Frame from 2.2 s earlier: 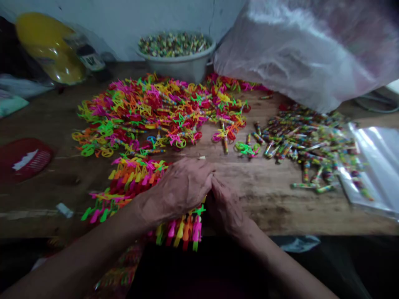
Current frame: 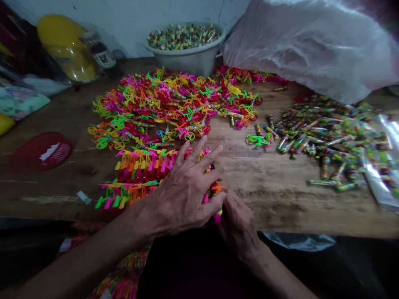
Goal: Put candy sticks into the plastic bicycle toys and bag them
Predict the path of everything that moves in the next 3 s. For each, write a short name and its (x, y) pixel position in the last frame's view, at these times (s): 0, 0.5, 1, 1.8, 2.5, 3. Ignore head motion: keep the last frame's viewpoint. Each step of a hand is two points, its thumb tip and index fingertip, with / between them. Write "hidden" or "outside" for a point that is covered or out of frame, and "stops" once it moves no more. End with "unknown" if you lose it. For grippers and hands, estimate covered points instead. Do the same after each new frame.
orange, yellow and pink bicycle toy: (217, 202) (215, 200) (208, 219) stops
pink, yellow and green bicycle toy: hidden hidden hidden (250, 157) (235, 167) (221, 174)
left hand: (223, 194)/(220, 185) (217, 191)/(221, 178) (210, 161)/(209, 150) (212, 175)/(210, 164) (215, 174)/(212, 156) (207, 171)/(213, 164)
right hand: (222, 208)/(212, 202) (220, 206)/(209, 205) (223, 138)/(217, 138) (261, 147)/(258, 156) (249, 171)/(245, 171) (221, 185)/(215, 185)

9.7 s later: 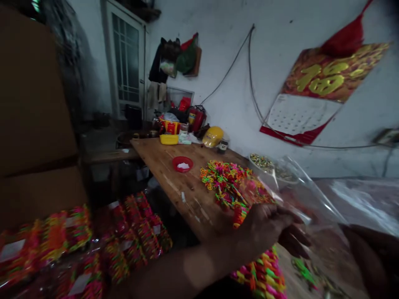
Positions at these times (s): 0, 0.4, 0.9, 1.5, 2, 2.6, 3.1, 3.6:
clear plastic packaging bag: (309, 220) (287, 204) (265, 165) (258, 172) (261, 170) (260, 163) (264, 168) (278, 179)
left hand: (302, 217)/(303, 224) (293, 202)/(301, 205) (259, 162)/(272, 165) (270, 165)/(261, 173) (263, 170)/(269, 173) (264, 165)/(277, 169) (279, 177)/(277, 175) (269, 169)/(269, 168)

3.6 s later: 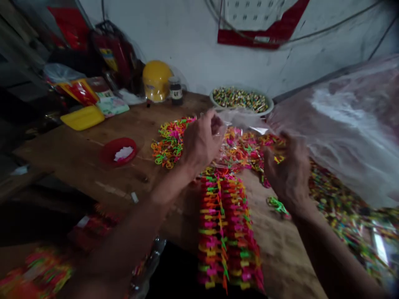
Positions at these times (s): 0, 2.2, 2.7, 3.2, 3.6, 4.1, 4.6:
stacked rows of colorful plastic bicycle toys: (228, 228) (228, 228) (228, 228) (235, 277) (234, 270) (233, 260) (233, 260)
clear plastic packaging bag: (242, 141) (253, 172) (254, 179) (247, 185) (246, 190) (240, 189) (229, 210)
left hand: (225, 131)/(225, 130) (210, 207)/(216, 198) (218, 210)/(219, 206) (216, 206)/(219, 201) (209, 211)/(212, 211) (203, 211)/(202, 204) (202, 264)/(195, 280)
right hand: (265, 151)/(276, 135) (268, 218)/(259, 217) (256, 229)/(251, 221) (254, 226)/(250, 231) (261, 237)/(257, 225) (261, 236)/(267, 216) (272, 274)/(266, 268)

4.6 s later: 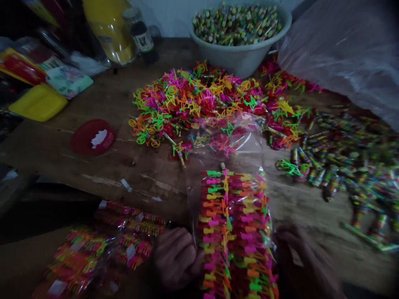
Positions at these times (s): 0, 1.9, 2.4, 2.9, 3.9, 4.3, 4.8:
clear plastic packaging bag: (229, 183) hidden hidden (239, 195) (243, 193) (245, 201) (236, 218)
small white paper label: hidden (102, 138) (78, 135) (114, 155) (251, 234) (253, 239) (253, 239)
left hand: (199, 245)/(192, 262) (100, 131)/(98, 131) (70, 118)/(68, 116) unknown

